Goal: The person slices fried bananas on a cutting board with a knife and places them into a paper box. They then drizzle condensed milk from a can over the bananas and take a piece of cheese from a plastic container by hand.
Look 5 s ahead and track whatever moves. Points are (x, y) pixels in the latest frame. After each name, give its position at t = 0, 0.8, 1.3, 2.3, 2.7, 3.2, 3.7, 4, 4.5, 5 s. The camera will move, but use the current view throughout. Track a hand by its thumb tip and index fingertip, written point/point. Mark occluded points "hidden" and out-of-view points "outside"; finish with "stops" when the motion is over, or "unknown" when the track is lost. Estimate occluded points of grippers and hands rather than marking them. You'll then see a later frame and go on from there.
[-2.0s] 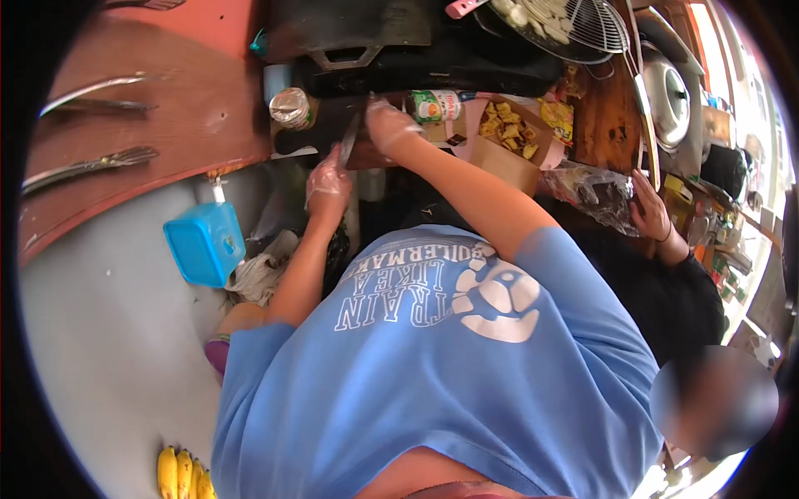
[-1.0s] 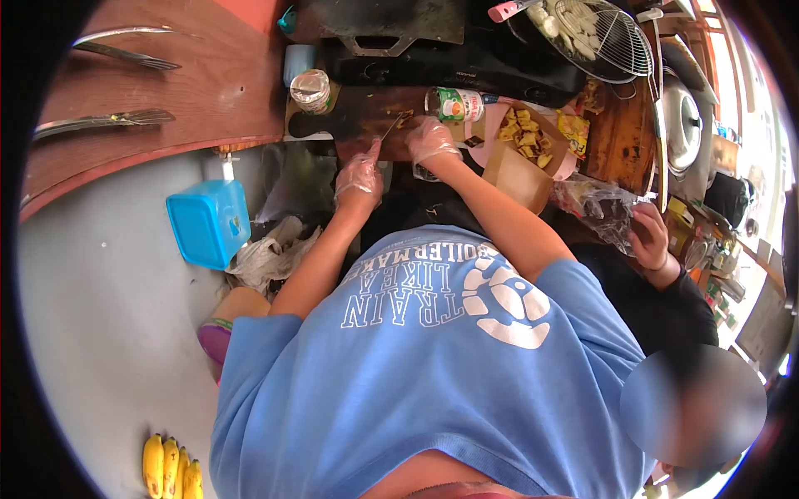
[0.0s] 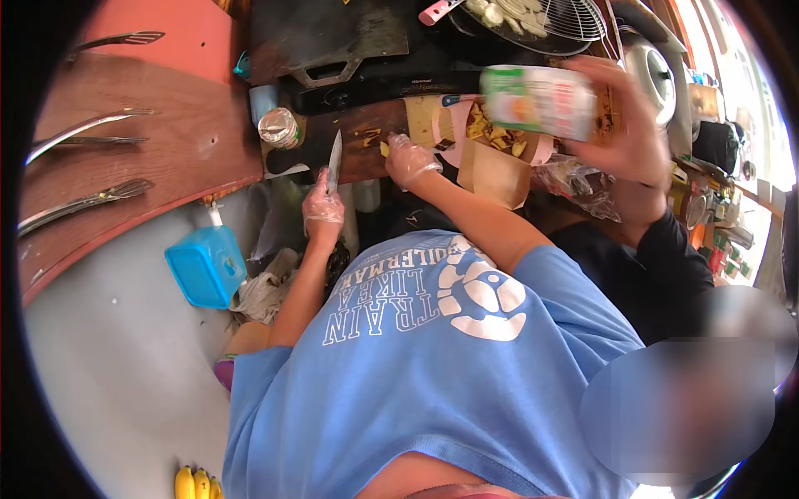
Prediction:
kitchen knife with white handle: (333, 172) (339, 172) (349, 168) (355, 167) (355, 167) (357, 165) (358, 166) (359, 165) (361, 165) (351, 169)
left hand: (333, 193)/(325, 169) (339, 184)/(331, 165) (346, 184)/(343, 162) (354, 197)/(352, 170) (353, 195)/(352, 167) (356, 194)/(355, 166) (358, 196)/(356, 167) (364, 197)/(354, 165) (369, 199)/(355, 167) (351, 189)/(348, 169)
right hand: (395, 153)/(395, 142) (512, 144)/(514, 138) (394, 139)/(392, 125) (379, 146)/(382, 148) (380, 144)/(379, 148) (379, 145)/(380, 148) (381, 145)/(382, 149) (381, 145)/(382, 150) (383, 140)/(385, 147) (381, 136)/(396, 134)

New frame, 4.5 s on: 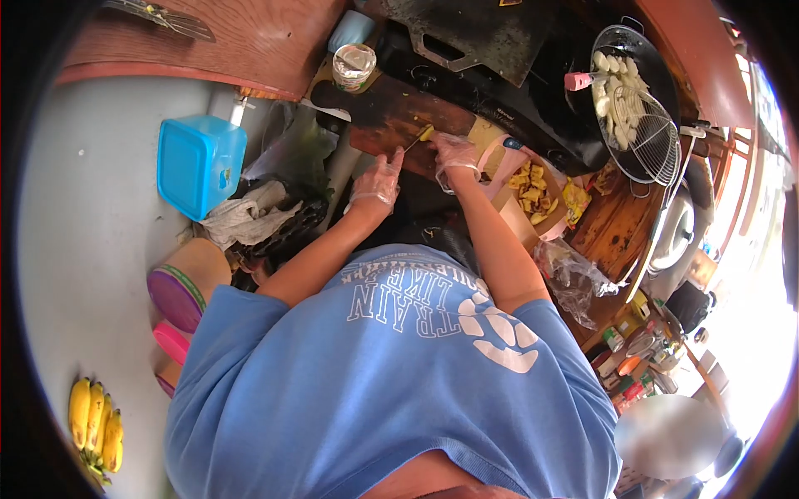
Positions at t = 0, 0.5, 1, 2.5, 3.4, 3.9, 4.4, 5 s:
kitchen knife with white handle: (404, 151) (394, 149) (386, 143) (410, 145) (429, 153) (442, 164) (446, 151) (433, 160)
browned fried banana slice: (426, 132) (428, 129) (446, 144) hidden hidden hidden hidden hidden
left hand: (392, 186)/(398, 149) (382, 168)/(391, 147) (375, 154)/(380, 138) (403, 150)/(405, 134) (423, 162)/(421, 143) (435, 172)/(436, 157) (433, 167)/(442, 150) (422, 171)/(427, 156)
right hand: (436, 140)/(432, 147) (436, 135)/(447, 142) (450, 151)/(457, 150) (447, 136)/(449, 131) (535, 192)/(533, 193) (536, 210)/(538, 209) (535, 208)/(541, 208) (534, 219)/(539, 217)

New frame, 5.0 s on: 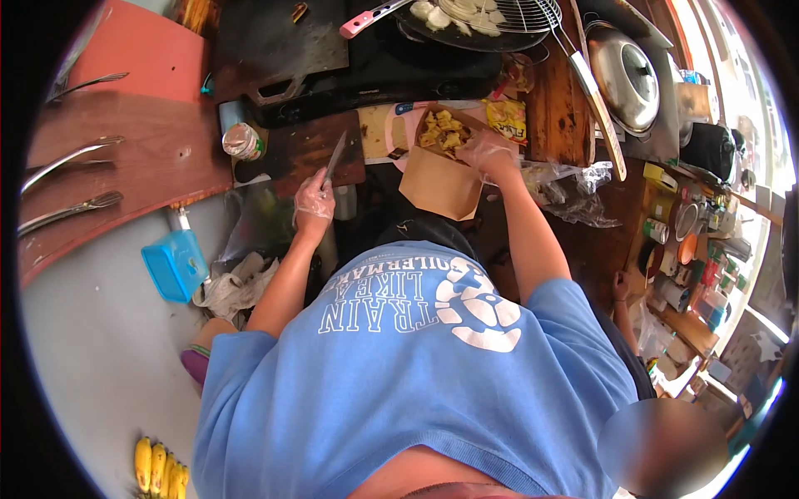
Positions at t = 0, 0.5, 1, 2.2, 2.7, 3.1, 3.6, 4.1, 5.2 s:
kitchen knife with white handle: (331, 168) (304, 181) (311, 182) (303, 179) (339, 167) (449, 170) (439, 138) (427, 140) (417, 149)
left hand: (327, 182)/(325, 168) (304, 194)/(300, 181) (307, 200)/(309, 188) (295, 196)/(297, 183) (330, 185)/(329, 171) (451, 187)/(438, 177) (452, 148)/(451, 149) (452, 149)/(443, 146) (439, 157)/(439, 156)
right hand: (464, 158)/(472, 153) (335, 152)/(334, 144) (344, 177)/(348, 168) (410, 157)/(416, 150) (474, 156)/(481, 155) (490, 128)/(473, 122) (493, 188)/(496, 185) (505, 202)/(506, 197) (483, 161)/(485, 160)

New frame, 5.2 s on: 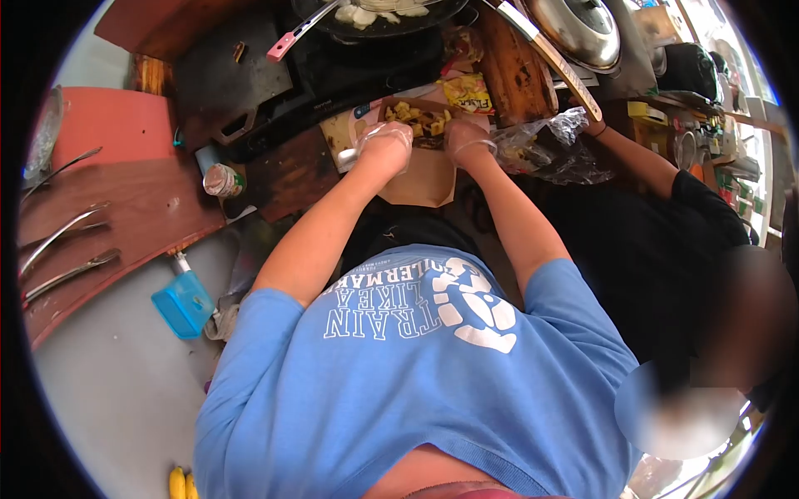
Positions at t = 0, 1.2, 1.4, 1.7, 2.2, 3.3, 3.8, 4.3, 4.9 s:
kitchen knife with white handle: (375, 145) (325, 143) (317, 143) (319, 143) (286, 187) (258, 198) (263, 189) (277, 183) (269, 190)
brown paper food box: (418, 147) (350, 187) (350, 187) (372, 152) (388, 155) (405, 149) (402, 140) stops
yellow fried banana wedge: hidden hidden (359, 131) (340, 124) (306, 142) stops
left hand: (397, 147)/(399, 146) (337, 165)/(328, 155) (327, 150)/(320, 145) (318, 148)/(311, 140) (298, 194)/(281, 185) (259, 205)/(258, 207) (264, 193)/(265, 196) (277, 201)/(277, 188) (278, 216)/(267, 192)
right hand: (451, 141)/(453, 139) (334, 155)/(341, 141) (340, 144)/(345, 135) (418, 165)/(428, 170) (438, 151)/(444, 157) (435, 129)/(440, 126) (318, 168)/(322, 164) (298, 161)/(301, 159) (292, 168)/(298, 169)

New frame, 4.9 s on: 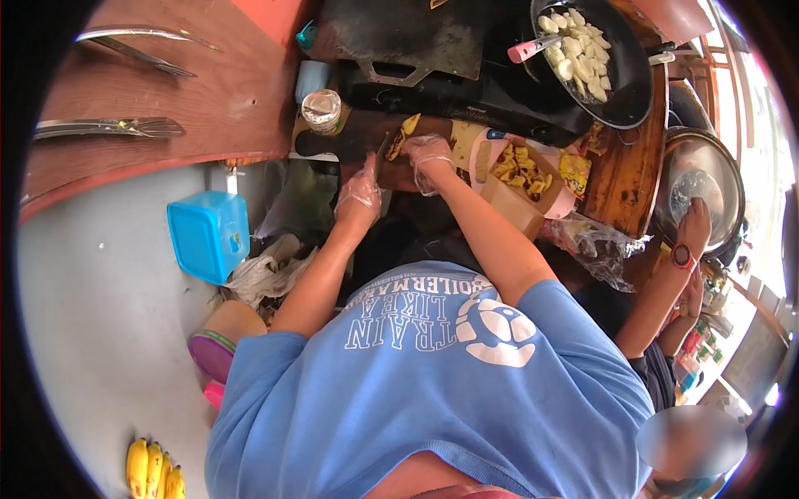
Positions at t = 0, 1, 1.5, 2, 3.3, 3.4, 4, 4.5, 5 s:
kitchen knife with white handle: (376, 155) (384, 155) (383, 153) (380, 156) (385, 152) (383, 152) (361, 159) (375, 141) (351, 166)
left hand: (372, 187)/(372, 155) (369, 187)/(380, 157) (371, 186)/(381, 157) (367, 185)/(378, 157) (377, 181)/(381, 151) (375, 183)/(378, 153) (356, 176)/(360, 152) (367, 169)/(374, 139) (350, 172)/(349, 158)
right hand: (405, 145)/(407, 148) (397, 144)/(397, 144) (397, 143)/(397, 143) (397, 142)/(396, 142) (397, 140)/(397, 147) (396, 138)/(397, 144) (407, 142)/(411, 151) (396, 139)/(404, 142) (419, 143)/(423, 145)

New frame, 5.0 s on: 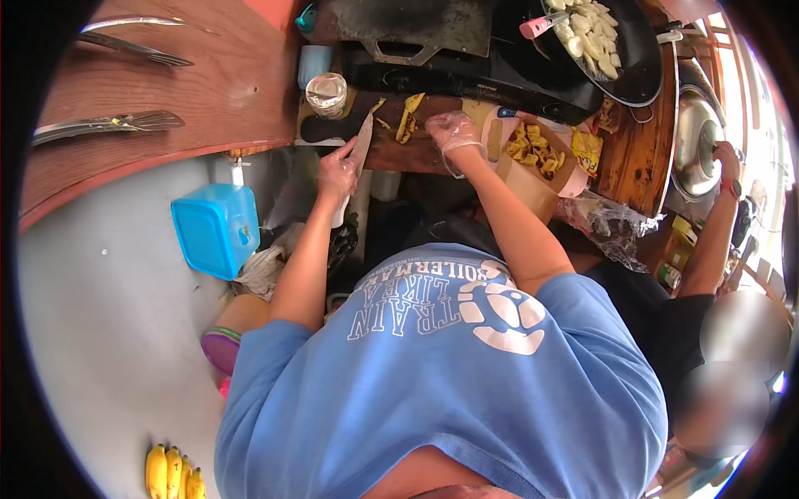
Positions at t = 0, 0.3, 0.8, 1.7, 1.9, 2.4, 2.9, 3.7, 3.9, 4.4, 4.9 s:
kitchen knife with white handle: (360, 150) (350, 156) (370, 142) (427, 129) (461, 139) (433, 120) (440, 120) (440, 148) (450, 159) (453, 154) (412, 162)
long fried banana strip: (404, 126) (404, 126) (425, 138) hidden hidden hidden hidden hidden hidden hidden hidden
left hand: (359, 156)/(357, 142) (350, 166)/(344, 152) (378, 151)/(363, 143) (431, 144)/(418, 136) (467, 159)/(458, 145) (435, 129)/(429, 109) (434, 133)/(428, 117) (444, 163)/(429, 141) (455, 174)/(441, 154) (457, 167)/(444, 148) (420, 174)/(406, 166)
right hand: (430, 123)/(433, 125) (414, 128)/(420, 126) (435, 143)/(444, 135) (520, 183)/(520, 179) (541, 196)/(537, 185) (564, 138)/(568, 131) (551, 207)/(553, 208) (552, 169)/(559, 170) (545, 165)/(553, 165) (548, 170)/(554, 170) (554, 170)/(562, 172)

